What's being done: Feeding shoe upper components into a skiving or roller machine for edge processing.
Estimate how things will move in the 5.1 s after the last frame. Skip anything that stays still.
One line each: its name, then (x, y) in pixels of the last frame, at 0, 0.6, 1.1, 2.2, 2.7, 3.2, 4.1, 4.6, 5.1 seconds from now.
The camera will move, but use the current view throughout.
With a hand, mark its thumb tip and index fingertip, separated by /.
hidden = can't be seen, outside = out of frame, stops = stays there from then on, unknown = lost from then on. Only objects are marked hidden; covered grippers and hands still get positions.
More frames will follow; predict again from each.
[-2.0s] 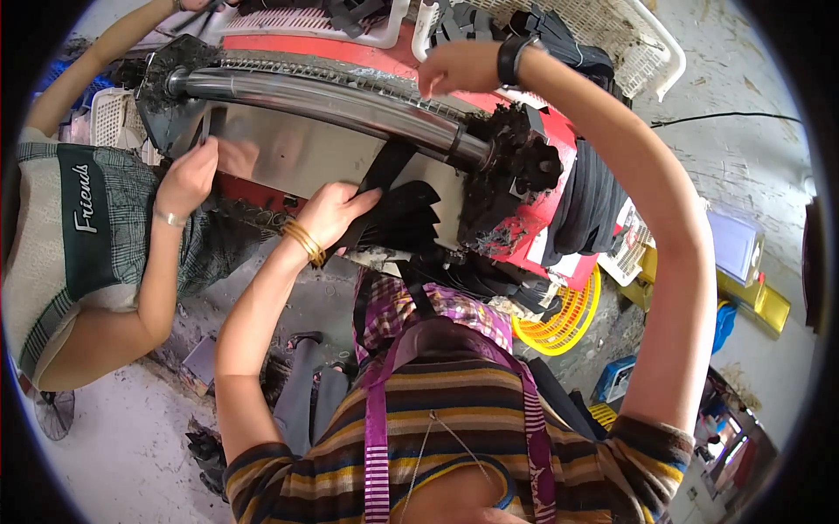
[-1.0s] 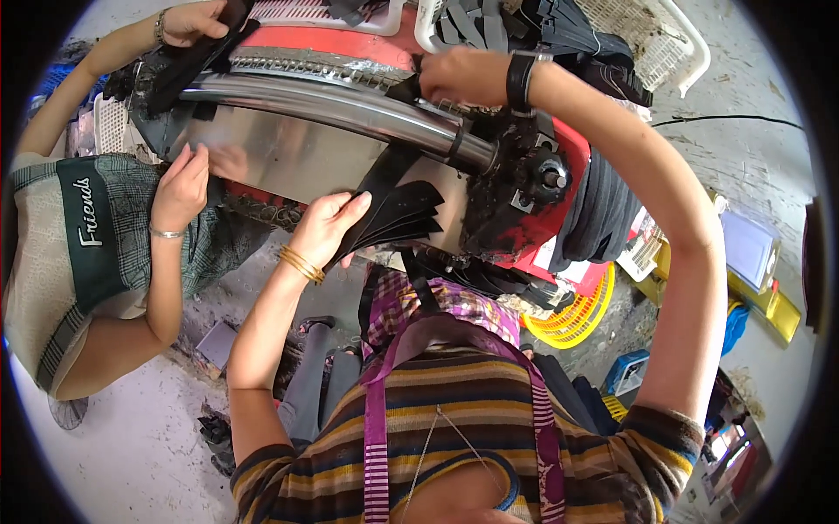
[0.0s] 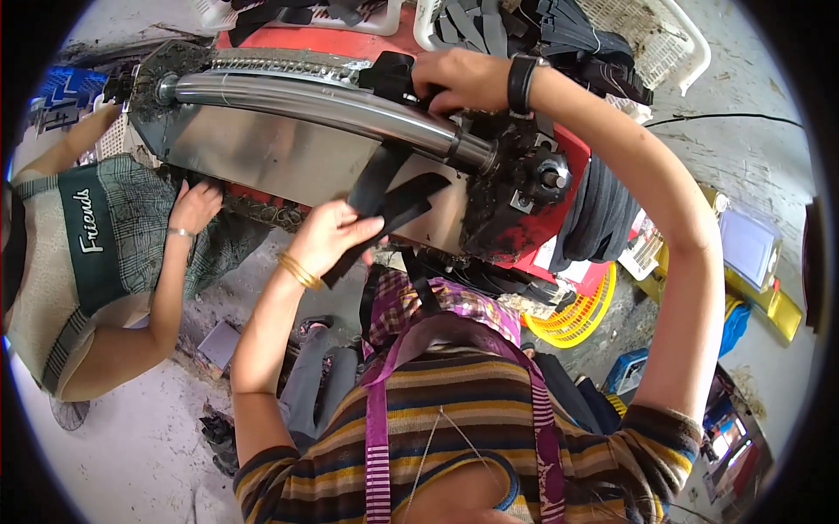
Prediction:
bunch of black shoe upper strips: (387, 212) (387, 215) (423, 56) hidden hidden hidden hidden hidden hidden
bunch of black shoe upper strips: hidden hidden hidden hidden (441, 260) (445, 257) (417, 270) (407, 256) (408, 278)
left hand: (376, 205)/(378, 225) (385, 201)/(387, 216) (395, 251)/(409, 259) (389, 276)/(386, 270) (411, 263)/(408, 264) (399, 276)/(393, 280) (406, 270)/(412, 256) (404, 261)/(405, 252) (394, 274)/(399, 253)
right hand: (436, 100)/(428, 89) (442, 66)/(434, 59) (447, 34)/(444, 24) (599, 221)/(590, 203) (452, 286)/(467, 262) (454, 292)/(463, 278) (430, 278)/(427, 262) (422, 266)/(424, 251) (422, 273)/(418, 259)

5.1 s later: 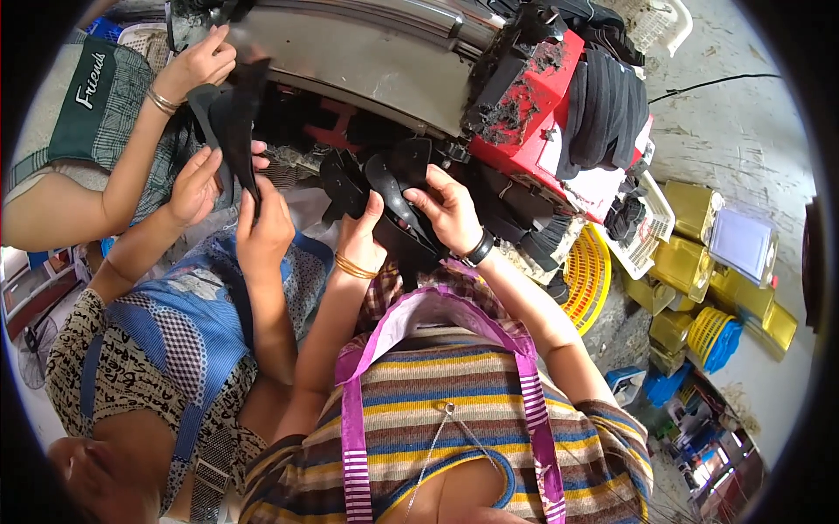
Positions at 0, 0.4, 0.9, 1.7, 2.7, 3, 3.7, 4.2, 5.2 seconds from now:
bunch of black shoe upper strips: (388, 203) (394, 217) (384, 223) (390, 196) (410, 203) (397, 142) (380, 121) (378, 117) (384, 101)
left hand: (371, 193)/(380, 178) (378, 196)/(383, 181) (379, 190)/(386, 182) (389, 196)/(388, 190) (416, 230)/(435, 233) (396, 183)/(393, 153) (360, 116)/(359, 132) (365, 108)/(348, 134) (354, 89)/(343, 131)
right hand: (406, 196)/(403, 179) (418, 209)/(407, 189) (411, 212)/(401, 181) (393, 215)/(389, 210) (397, 192)/(419, 116) (376, 118)/(379, 81) outside outside outside

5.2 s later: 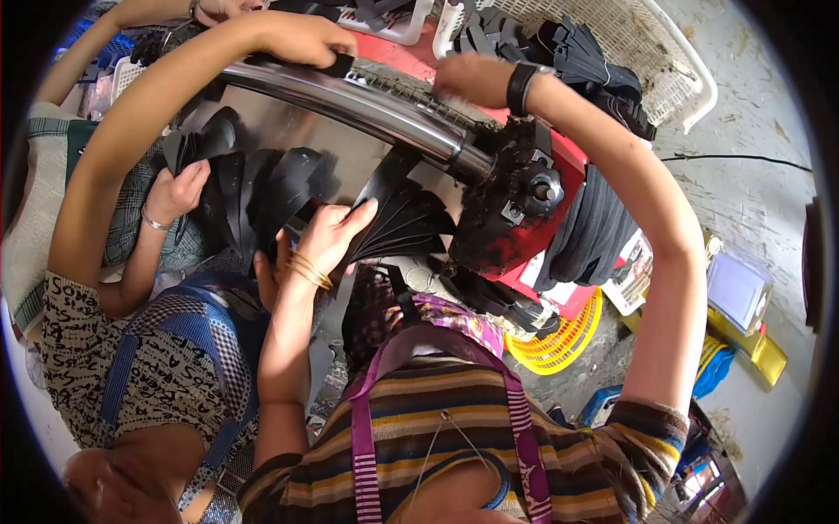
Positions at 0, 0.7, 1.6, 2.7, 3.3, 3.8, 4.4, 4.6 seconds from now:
bunch of black shoe upper strips: (393, 220) (406, 214) (393, 235) (382, 240) (393, 248) (404, 230) (385, 233) (401, 204)
left hand: (368, 209)/(360, 245) (383, 212)/(375, 229) (359, 234)/(367, 246) (369, 235)/(366, 247) (382, 246)/(378, 251) (383, 239)/(382, 234) (378, 221)/(359, 235) (393, 196)/(380, 214)
right hand: (444, 85)/(440, 83) (431, 106)/(427, 100) (459, 71)/(451, 62) (512, 8)/outside (437, 100)/(433, 97) (513, 83)/(516, 77) (450, 77)/(444, 71) (440, 101)/(436, 93)

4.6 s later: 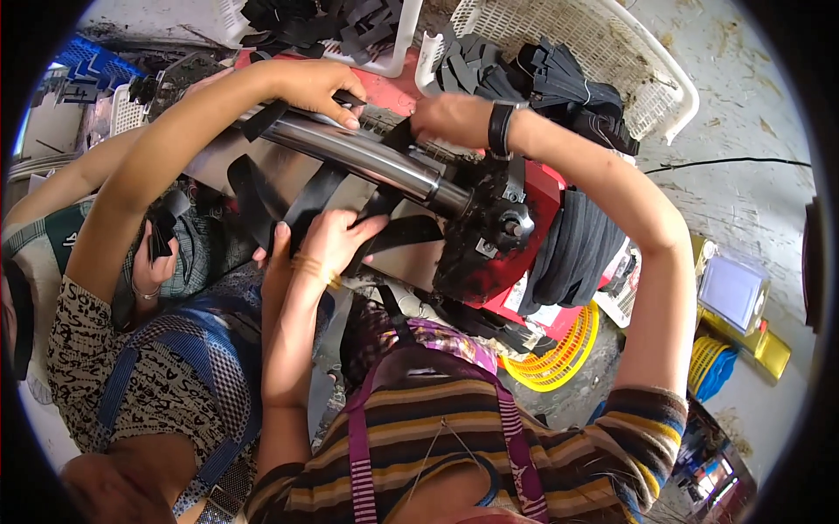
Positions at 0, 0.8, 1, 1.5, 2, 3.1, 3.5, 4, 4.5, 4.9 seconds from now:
bunch of black shoe upper strips: (387, 233) (419, 116) (412, 124) (476, 41) hidden hidden hidden hidden hidden hidden
small bunch of black shoe upper strips: hidden hidden hidden hidden hidden (437, 305) (405, 318) (376, 334) (372, 311) (357, 300)
left hand: (379, 226)/(369, 243) (363, 229)/(363, 245) (386, 203)/(383, 221) (401, 318)/(398, 323) (418, 305)/(417, 294) (427, 312)/(424, 303) (376, 322)/(398, 303) (321, 315)/(349, 307) (366, 326)/(370, 312) (340, 304)/(350, 285)
right hand: (419, 134)/(416, 125) (433, 99)/(427, 95) (431, 145)/(427, 136) (515, 31)/(508, 14) (576, 276)/(579, 262) (430, 325)/(435, 305) (399, 348)/(397, 325) (382, 338)/(373, 337) (394, 316)/(382, 308) (398, 310)/(396, 297)

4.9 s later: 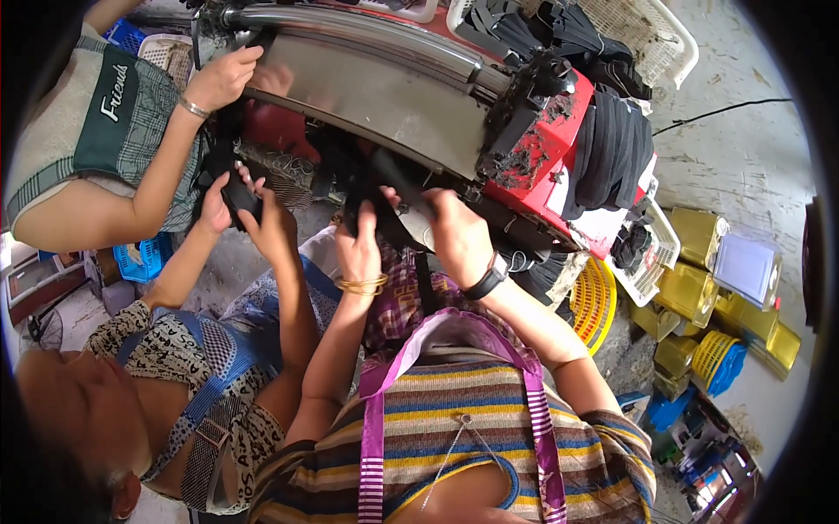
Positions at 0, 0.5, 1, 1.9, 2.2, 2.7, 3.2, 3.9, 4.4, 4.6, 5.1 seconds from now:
small bunch of black shoe upper strips: (387, 199) (378, 198) (391, 189) (416, 126) (409, 140) (410, 138) (437, 86) outside hidden hidden hidden
left hand: (367, 201)/(378, 187) (383, 194)/(396, 176) (413, 193)/(422, 188) (415, 110)/(380, 122) (390, 135)/(381, 150) (404, 132)/(387, 152) (414, 120)/(411, 135) (398, 110)/(401, 127) (393, 111)/(402, 127) (447, 76)/(455, 40) (443, 51)/(445, 32)
right hand: (433, 212)/(432, 195) (407, 224)/(403, 183) (392, 171)/(383, 161) (463, 60)/(456, 61) (452, 26)/(450, 25) (464, 31)/(458, 28) (470, 23)/(464, 21) outside (618, 34)/(620, 19) (687, 131)/(681, 124) (649, 215)/(645, 181)

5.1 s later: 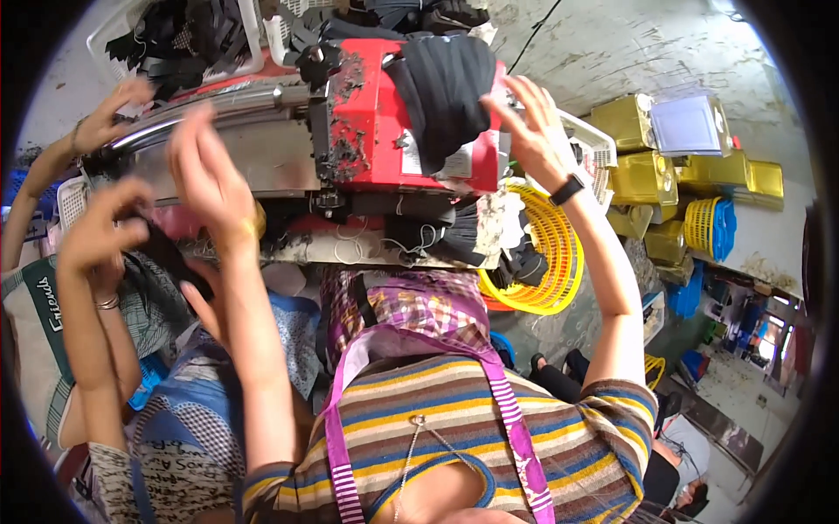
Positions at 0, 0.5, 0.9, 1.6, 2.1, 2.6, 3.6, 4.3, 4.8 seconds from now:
large bundle of long dark gray strips: (442, 94) (442, 94) (410, 80) (334, 294) (367, 264) (430, 276) (330, 277) (294, 292) (276, 269)
left hand: (208, 129)/(208, 110) (391, 186)/(392, 173) (365, 150)/(370, 133) (327, 291)/(314, 278) (362, 257)/(351, 253) (369, 246)/(362, 227) (356, 322)/(364, 304) (227, 232)/(225, 224) (308, 285)/(309, 284)
right hand: (521, 127)/(490, 97) (426, 127)/(393, 133) (404, 96)/(384, 77) (329, 268)/(317, 258) (372, 269)/(370, 247) (441, 262)/(435, 236) (345, 237)/(337, 225) (325, 244)/(320, 260) (252, 242)/(245, 222)

